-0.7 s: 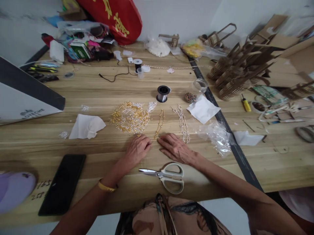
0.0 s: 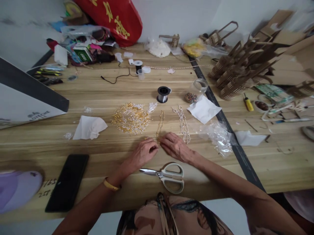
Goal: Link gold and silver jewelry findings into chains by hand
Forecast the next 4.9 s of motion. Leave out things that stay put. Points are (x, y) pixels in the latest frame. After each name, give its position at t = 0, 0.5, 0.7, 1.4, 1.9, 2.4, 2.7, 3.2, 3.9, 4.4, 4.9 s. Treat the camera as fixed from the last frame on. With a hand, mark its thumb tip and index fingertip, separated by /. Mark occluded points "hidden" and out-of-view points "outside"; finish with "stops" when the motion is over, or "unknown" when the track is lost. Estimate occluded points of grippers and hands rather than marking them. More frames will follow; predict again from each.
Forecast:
left hand: (158, 149)/(157, 151) (155, 148)/(155, 152) (155, 149)/(155, 152) (150, 153)/(151, 157) (146, 144)/(149, 145) (150, 148)/(152, 149) (150, 146)/(151, 148) (154, 145)/(153, 148) (149, 148)/(149, 150) (148, 148)/(148, 150) (148, 148)/(147, 148)
right hand: (162, 146)/(159, 143) (159, 143)/(161, 144) (160, 143)/(161, 144) (154, 146)/(155, 146) (155, 154)/(151, 153) (169, 121)/(164, 121) (162, 135)/(158, 134) (160, 141)/(152, 136) (160, 142)/(152, 137) (159, 143)/(152, 137) (158, 144)/(152, 139)

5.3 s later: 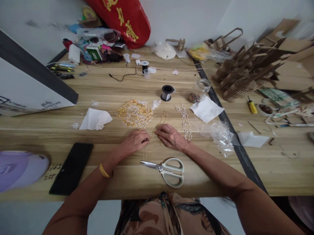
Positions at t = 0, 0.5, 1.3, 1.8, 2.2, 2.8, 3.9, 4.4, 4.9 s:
right hand: (160, 138)/(153, 133) (160, 138)/(153, 132) (159, 138)/(154, 133) (159, 137)/(154, 133) (161, 136)/(157, 135) (161, 138)/(165, 141) (160, 147)/(161, 144) (158, 149)/(158, 150) (162, 147)/(161, 147)

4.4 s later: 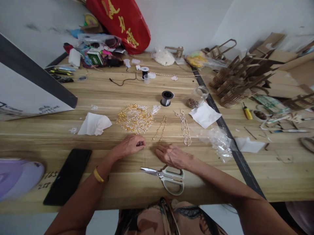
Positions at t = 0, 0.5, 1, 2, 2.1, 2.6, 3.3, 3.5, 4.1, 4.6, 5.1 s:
left hand: (145, 146)/(143, 148) (145, 147)/(143, 148) (133, 128)/(133, 130) (122, 126)/(126, 126) (123, 127)/(126, 126) (124, 128)/(126, 129) (125, 128)/(129, 127) (129, 130)/(132, 129) (128, 129)/(129, 131) (126, 128)/(127, 129) (127, 127)/(127, 127)
right hand: (159, 155)/(158, 156) (162, 153)/(161, 153) (157, 156)/(157, 155) (161, 145)/(157, 145) stops

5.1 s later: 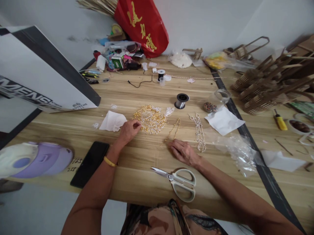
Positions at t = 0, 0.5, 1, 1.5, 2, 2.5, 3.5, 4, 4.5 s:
left hand: (141, 126)/(141, 126) (142, 125)/(142, 125) (143, 126)/(144, 125) (143, 126)/(144, 125) (143, 126)/(144, 125) (146, 129)/(147, 129) (152, 134)/(152, 136) (152, 134)/(152, 136) (150, 132)/(150, 133)

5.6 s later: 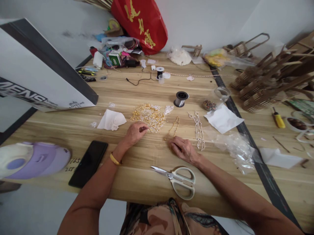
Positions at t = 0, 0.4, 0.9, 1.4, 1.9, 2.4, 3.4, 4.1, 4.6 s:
left hand: (147, 130)/(148, 130) (146, 129)/(148, 129) (144, 126)/(145, 126) (148, 131)/(151, 129) (148, 130)/(150, 123) (146, 128)/(148, 129) (147, 128)/(148, 130) (145, 126)/(146, 127) (145, 126)/(146, 126)

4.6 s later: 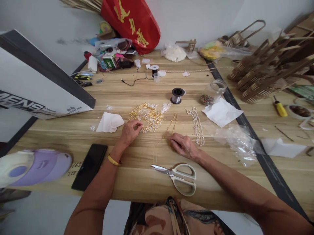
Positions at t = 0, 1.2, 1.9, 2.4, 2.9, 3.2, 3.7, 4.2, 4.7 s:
left hand: (142, 125)/(143, 126) (142, 125)/(143, 125) (142, 124)/(143, 124) (141, 124)/(141, 123) (136, 120)/(136, 119) (135, 119)/(135, 119) (145, 125)/(149, 124) (150, 128)/(150, 130) (149, 126)/(149, 127)
right hand: (172, 142)/(168, 142) (173, 149)/(169, 147) (173, 149)/(168, 147) (174, 147)/(169, 145) stops

